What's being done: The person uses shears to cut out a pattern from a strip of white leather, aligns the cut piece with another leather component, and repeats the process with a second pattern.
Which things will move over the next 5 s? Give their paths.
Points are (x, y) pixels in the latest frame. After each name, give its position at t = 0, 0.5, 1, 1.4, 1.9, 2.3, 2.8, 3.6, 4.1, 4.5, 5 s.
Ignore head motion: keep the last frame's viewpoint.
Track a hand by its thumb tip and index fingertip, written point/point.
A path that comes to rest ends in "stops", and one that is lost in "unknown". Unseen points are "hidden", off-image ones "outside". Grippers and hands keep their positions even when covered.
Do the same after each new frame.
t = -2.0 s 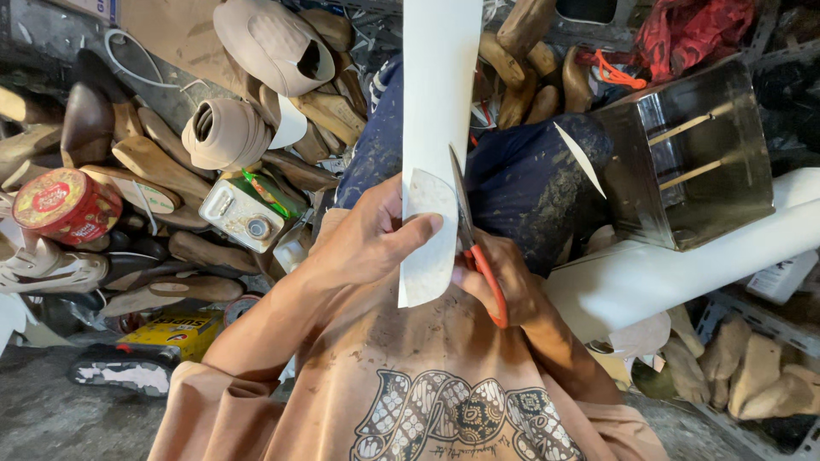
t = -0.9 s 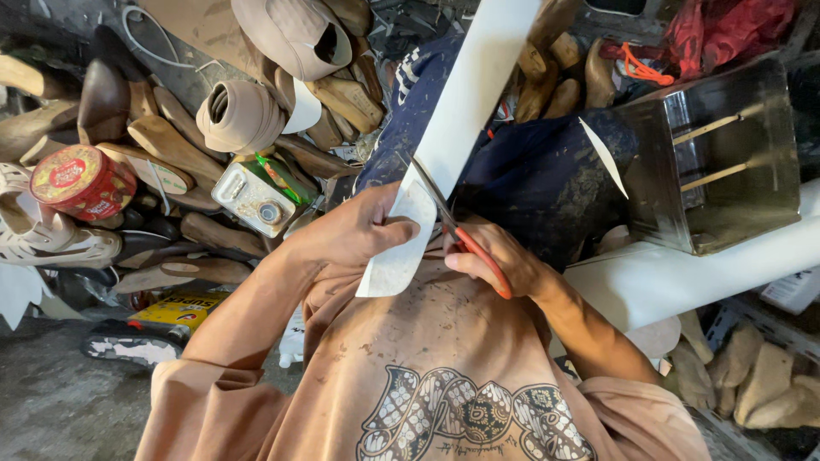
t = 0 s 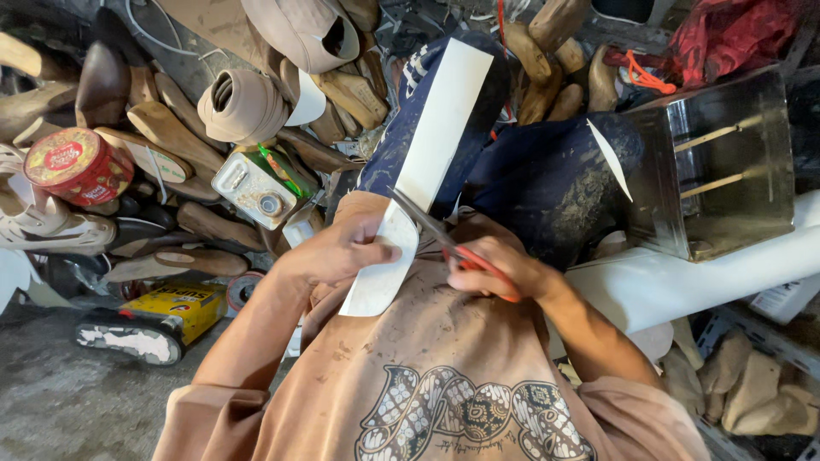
orange-handled shears: (451, 246) (605, 208) (547, 208) (520, 221) (517, 223) (518, 226) (533, 223) (525, 235) (532, 232) (532, 230) (533, 225)
greyish curved pattern template: (383, 259) (478, 184) (460, 125) (464, 81) (460, 82) (471, 106) (475, 126) (484, 154) (481, 164) (483, 173) (489, 193)
white leather strip: (430, 151) (433, 119) stops
curved white leather piece: hidden (494, 185) (483, 126) (496, 75) (491, 76) (500, 100) (506, 122) (516, 151) (510, 161) (510, 171) (513, 193)
left hand: (403, 258)/(407, 259) (493, 189)/(477, 179) (488, 167)/(483, 145) (503, 123)/(490, 113) (496, 124)/(484, 111) (513, 155)/(508, 129) (514, 170)/(511, 151) (523, 195)/(521, 178) (514, 205)/(516, 186) (512, 214)/(517, 195) (512, 232)/(518, 217)
right hand: (447, 285)/(470, 292) (542, 228)/(541, 228) (520, 250)/(507, 238) (494, 260)/(485, 238) (490, 258)/(487, 248) (489, 253)/(493, 252) (500, 257)/(496, 254) (500, 262)/(508, 271) (503, 254)/(517, 268) (504, 253)/(523, 268) (515, 246)/(525, 264)

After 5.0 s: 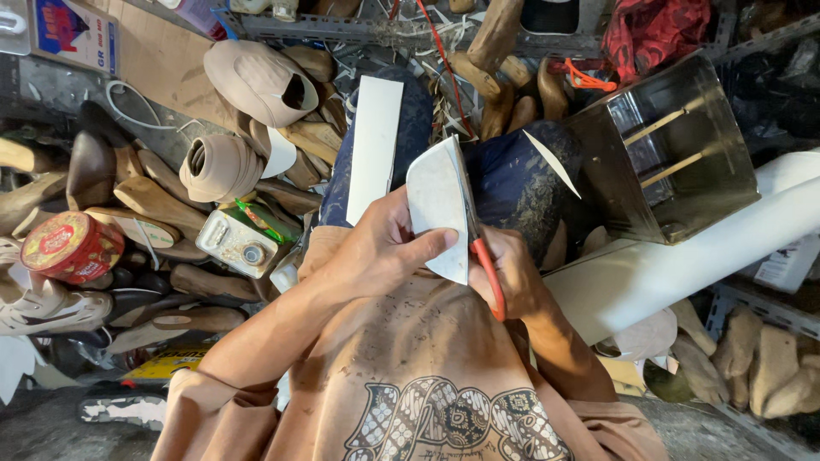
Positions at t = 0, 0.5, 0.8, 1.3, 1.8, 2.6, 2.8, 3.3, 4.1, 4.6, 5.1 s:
orange-handled shears: (475, 236) (481, 233) (480, 224) (496, 207) (442, 210) (552, 204) (542, 275) (531, 284) (502, 305) stops
greyish curved pattern template: (439, 213) (445, 228) (444, 234) (423, 175) (439, 168) (521, 218) (521, 218) (521, 218) (520, 204) (496, 197) (467, 189)
white leather strip: (373, 149) (373, 149) (373, 149) (373, 149) (373, 149) (373, 149) (373, 149) (373, 149) (325, 137) (330, 155) (354, 140)
curved white leather piece: (442, 210) (446, 227) (446, 232) (424, 175) (433, 169) (311, 44) outside outside stops
left hand: (449, 245)/(452, 231) (456, 258)/(459, 242) (456, 265)/(459, 245) (390, 176)/(437, 147) (439, 199)/(456, 187) (298, 57)/(310, 53) outside outside (349, 168)/(336, 156) (338, 148)/(349, 124) (412, 200)/(403, 187)
right hand: (462, 258)/(475, 273) (464, 262)/(483, 275) (467, 252)/(479, 265) (461, 220)/(471, 197) (447, 214)/(465, 200) (544, 229)/(564, 214) (533, 280)/(555, 275) (511, 307)/(515, 285) (543, 220)/(539, 199) (410, 218)/(420, 231) (427, 209)/(437, 226)

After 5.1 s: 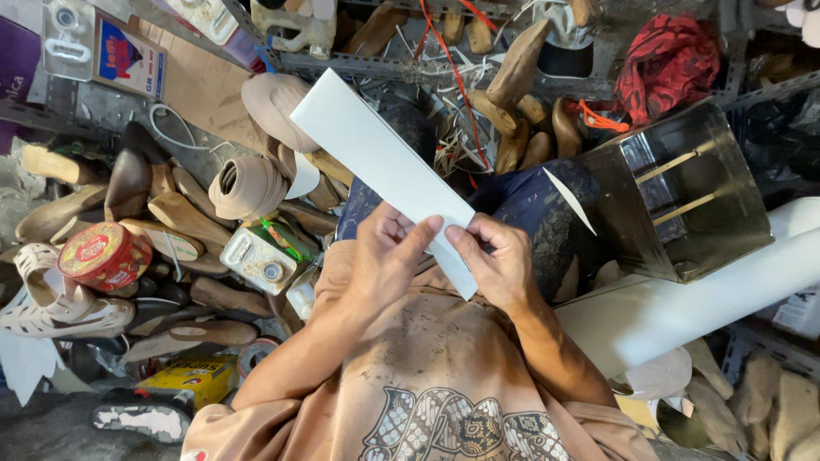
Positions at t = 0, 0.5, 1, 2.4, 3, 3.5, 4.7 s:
orange-handled shears: (522, 333) (522, 333) (522, 333) hidden hidden hidden (468, 250)
greyish curved pattern template: (490, 222) (459, 212) (436, 215) (421, 216) (392, 229) (332, 153) (384, 159)
white leather strip: (387, 173) (404, 161) (406, 168) (384, 171) (361, 201) (289, 136) (334, 144)
left hand: (438, 230)/(429, 217) (450, 233)/(457, 215) (441, 247)/(461, 219) (438, 236)/(440, 222) (389, 216)/(404, 201) (369, 169)/(369, 157) (430, 170)/(418, 171)
right hand: (451, 239)/(460, 255) (478, 227)/(484, 206) (455, 221)/(466, 207) (461, 238)/(468, 215) (430, 242)/(430, 221) (525, 345)/(536, 312) (444, 288)/(446, 268)

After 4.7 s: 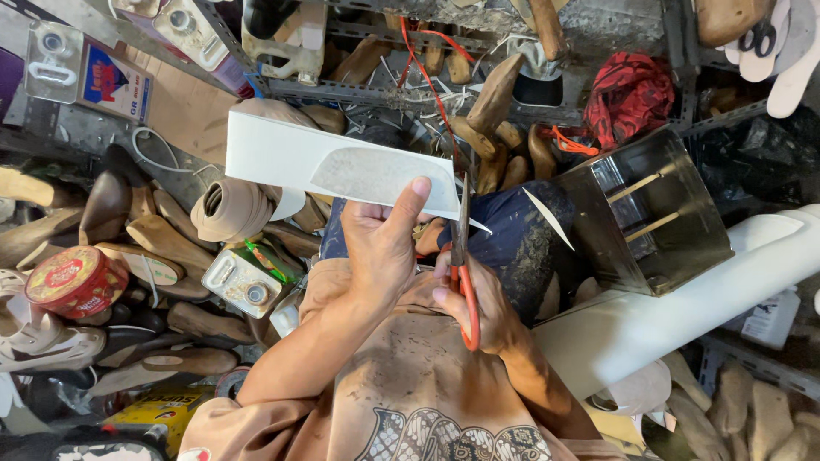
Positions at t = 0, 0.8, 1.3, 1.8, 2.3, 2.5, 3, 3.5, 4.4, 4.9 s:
orange-handled shears: (463, 262) (468, 268) (475, 266) (480, 270) (482, 277) (477, 279) stops
greyish curved pattern template: (382, 177) (392, 191) (405, 202) (415, 205) (418, 206) (418, 209) (424, 214) (426, 218) (439, 243) (443, 255)
white leather strip: (336, 163) (352, 171) (368, 173) (380, 166) (389, 154) (390, 159) (402, 161) (408, 163) (431, 189) (440, 202)
left hand: (425, 186)/(414, 188) (437, 209)/(430, 212) (446, 222)/(437, 229) (457, 233)/(452, 228) (458, 239)/(452, 227) (445, 223)/(439, 220) (451, 232)/(447, 225) (443, 223)/(440, 220) (457, 245)/(455, 244) (457, 257)/(457, 253)
right hand: (439, 301)/(439, 282) (443, 295)/(448, 296) (452, 299)/(454, 300) (453, 304)/(453, 304) (462, 318)/(468, 323) (454, 314)/(460, 319) (454, 322)/(463, 330) (452, 317)/(461, 326) (456, 313)/(470, 322) (454, 311)/(473, 322)

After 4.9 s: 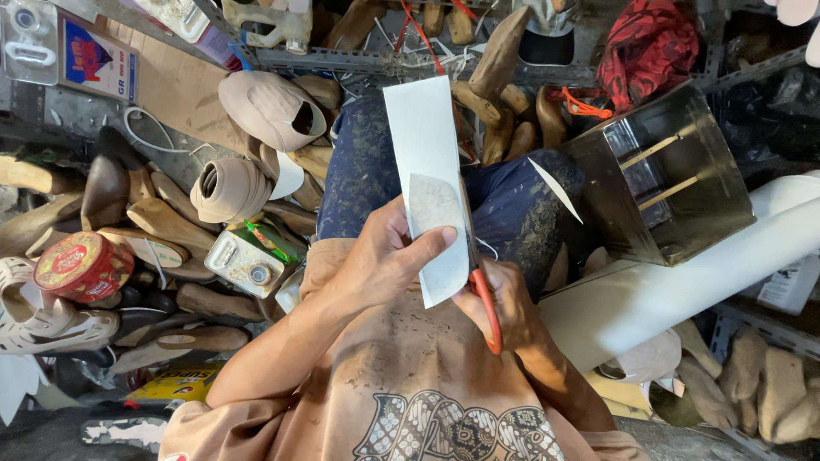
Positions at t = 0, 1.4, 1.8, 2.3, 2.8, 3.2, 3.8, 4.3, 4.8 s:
orange-handled shears: (474, 265) (456, 261) (443, 260) (413, 256) (396, 242) (414, 256) (535, 215) (470, 237) (447, 250)
greyish curved pattern template: (437, 237) (408, 261) (385, 269) (359, 273) (353, 261) (346, 257) (423, 229) (377, 166) (373, 142)
white leather strip: (428, 182) (402, 206) (370, 218) (344, 236) (355, 224) (362, 182) stops
curved white leather piece: hidden hidden hidden hidden hidden (346, 255) (423, 229) (381, 161) (376, 138)
left hand: (452, 239)/(452, 234) (431, 267)/(439, 246) (413, 276)/(421, 260) (382, 286)/(387, 276) (370, 274)/(378, 258) (361, 271)/(373, 249) (408, 240)/(399, 220) (406, 201)/(399, 187) (405, 178)/(390, 170)
right hand: (453, 293)/(473, 304) (442, 296)/(457, 301) (432, 300)/(452, 302) (408, 304)/(434, 304) (398, 280)/(426, 300) (420, 294)/(414, 305) (481, 248)/(484, 244) (451, 277)/(440, 268) (433, 294)/(424, 271)

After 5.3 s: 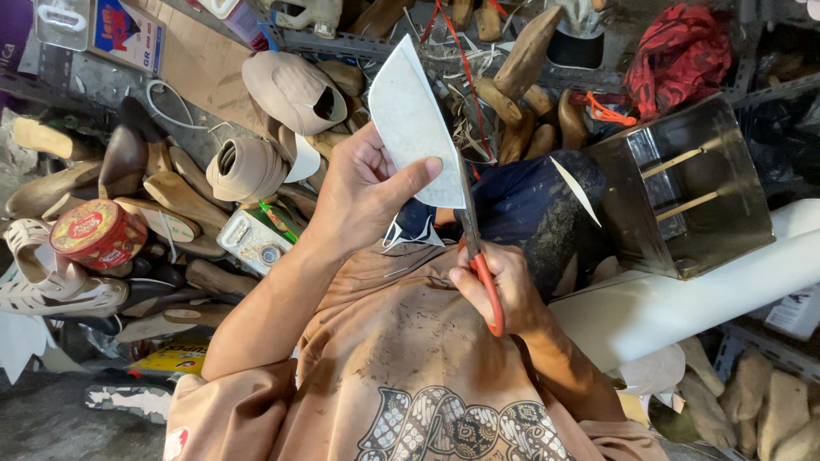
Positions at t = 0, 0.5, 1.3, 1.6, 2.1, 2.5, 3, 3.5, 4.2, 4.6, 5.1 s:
orange-handled shears: (474, 250) (477, 253) (480, 247) (483, 250) (486, 253) (485, 255) (489, 253) (495, 248) (500, 242) (513, 223) (517, 220)
greyish curved pattern template: (414, 128) (427, 154) (443, 181) (446, 188) (448, 192) (446, 196) (451, 203) (461, 216) (470, 228) (466, 221) (477, 195)
curved white leather piece: (418, 124) (429, 151) (446, 178) (448, 185) (451, 189) (449, 193) (453, 200) (463, 214) (470, 228) (466, 221) (477, 195)
left hand: (443, 168)/(430, 156) (448, 189)/(438, 178) (474, 220)/(464, 202) (463, 224)/(457, 205) (460, 230)/(456, 211) (457, 233)/(453, 217) (462, 241)/(459, 223) (468, 251)/(473, 228) (478, 265)/(483, 241) (477, 252)/(483, 229) (460, 203)/(486, 175)
right hand: (455, 275)/(465, 287) (456, 279)/(466, 286) (456, 273)/(457, 272) (459, 273)/(469, 280) (460, 276)/(464, 276) (461, 274)/(476, 287) (467, 276)/(478, 286) (473, 268)/(477, 272) (481, 258)/(487, 269) (491, 246)/(485, 256) (478, 229)/(494, 216)

